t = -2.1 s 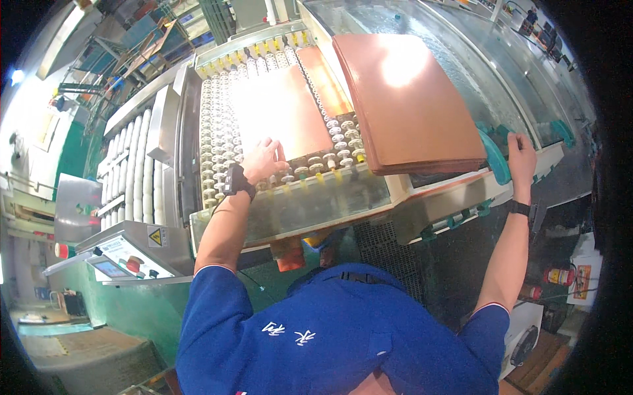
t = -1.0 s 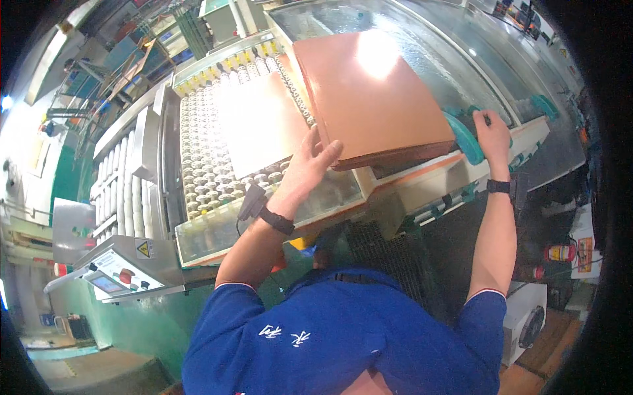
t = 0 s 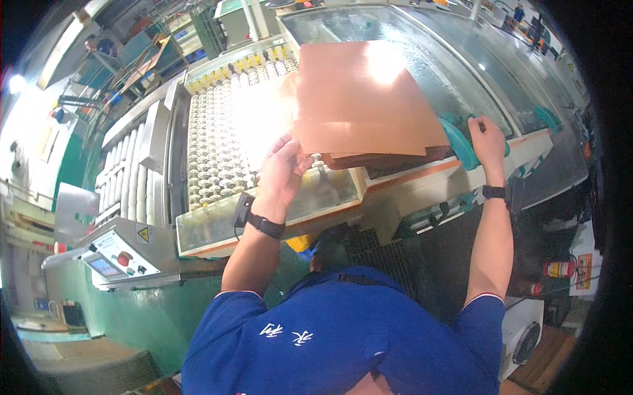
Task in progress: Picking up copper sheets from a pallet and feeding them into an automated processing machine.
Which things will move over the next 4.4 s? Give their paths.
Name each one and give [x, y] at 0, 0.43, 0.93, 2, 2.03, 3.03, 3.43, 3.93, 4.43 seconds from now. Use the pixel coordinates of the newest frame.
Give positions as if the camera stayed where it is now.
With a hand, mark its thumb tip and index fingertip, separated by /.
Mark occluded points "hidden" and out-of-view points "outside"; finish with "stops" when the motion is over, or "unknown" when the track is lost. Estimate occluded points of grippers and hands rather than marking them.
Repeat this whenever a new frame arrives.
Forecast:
copper sheet: [358, 99] [356, 100] [354, 97] [232, 121] [230, 121] [240, 116] [262, 108] stops
copper sheet: [428, 123] [428, 123] [428, 123] [428, 123] [428, 123] [428, 123] [428, 123] [372, 100] [362, 100]
left hand: [295, 140]/[299, 132] [290, 140]/[303, 140] [294, 141]/[297, 134] [215, 157]/[205, 154] [222, 157]/[209, 152] [254, 152]/[238, 147] [297, 131]/[289, 128] [313, 140]/[313, 132] [307, 142]/[311, 138]

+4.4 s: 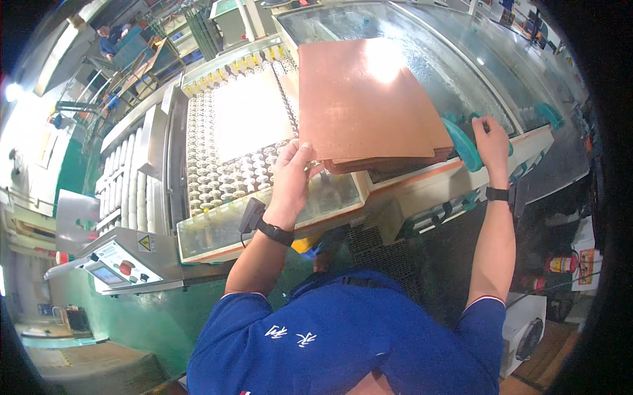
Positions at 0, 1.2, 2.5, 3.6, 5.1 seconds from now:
left hand: [308, 145]/[313, 141] [324, 147]/[327, 144] [254, 146]/[248, 148] [282, 152]/[273, 145] [307, 151]/[295, 134]

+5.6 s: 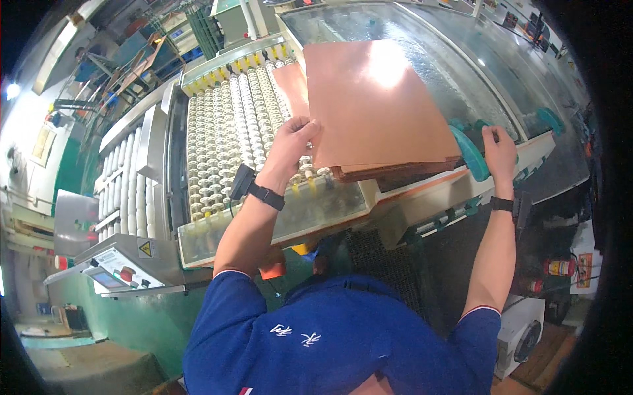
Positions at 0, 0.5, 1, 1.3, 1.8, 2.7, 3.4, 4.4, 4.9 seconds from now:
copper sheet: [377, 105] [252, 105] [260, 131] [266, 127] [274, 123] [302, 114] stops
copper sheet: hidden [381, 109] [381, 109] [381, 109] [381, 109] [379, 107] [370, 104] [350, 103] [222, 112]
left hand: [317, 122]/[318, 129] [213, 145]/[219, 145] [239, 159]/[228, 157] [259, 162]/[242, 157] [264, 156]/[246, 150] [327, 151]/[327, 142] [308, 146]/[315, 145] [286, 138]/[293, 134] [203, 160]/[206, 159]

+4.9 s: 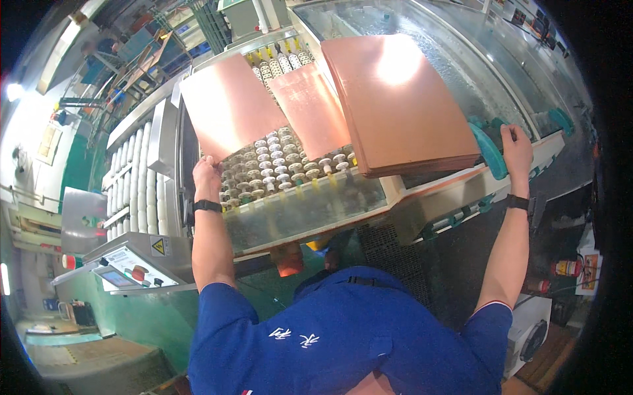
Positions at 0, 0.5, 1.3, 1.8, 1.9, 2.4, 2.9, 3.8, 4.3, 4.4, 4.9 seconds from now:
copper sheet: [230, 106] [244, 117] [252, 112] [267, 107] stops
copper sheet: [400, 103] [400, 103] [400, 103] [400, 103] [400, 103] [380, 102] [383, 103] [362, 89] [363, 87] [365, 87] [358, 86]
left hand: [212, 156]/[215, 155] [227, 158]/[215, 157] [245, 155]/[232, 155] [297, 138]/[286, 135] [331, 143]/[318, 129] [318, 142]/[326, 135] [327, 153]/[328, 156] [322, 148]/[312, 134] [336, 160]/[326, 140] [334, 166]/[332, 147] [325, 145]/[310, 133]
right hand: [506, 124]/[508, 131] [505, 124]/[508, 130] [504, 122]/[506, 128] [507, 128]/[508, 133] [504, 123]/[506, 129] [503, 122]/[504, 127] [500, 122]/[502, 127] [487, 120]/[489, 125] [489, 121]/[491, 127] stops

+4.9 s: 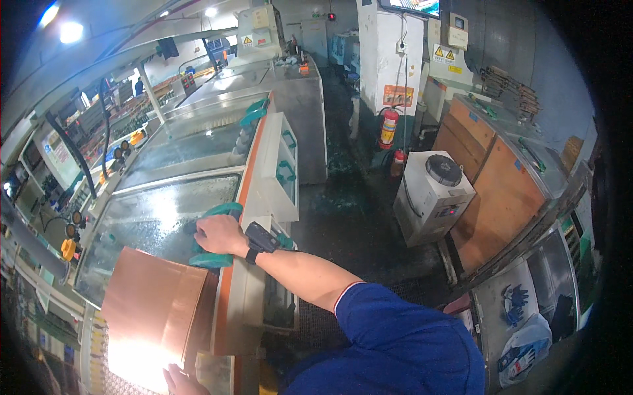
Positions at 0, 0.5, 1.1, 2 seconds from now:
copper sheet: [145, 310] [145, 309] [151, 322] [140, 394]
left hand: [169, 367]/[162, 366] [177, 368]/[167, 364] [166, 389]/[163, 383] outside
right hand: [199, 234]/[205, 233] [199, 235]/[207, 232] [199, 236]/[204, 234] [209, 213]/[218, 208]

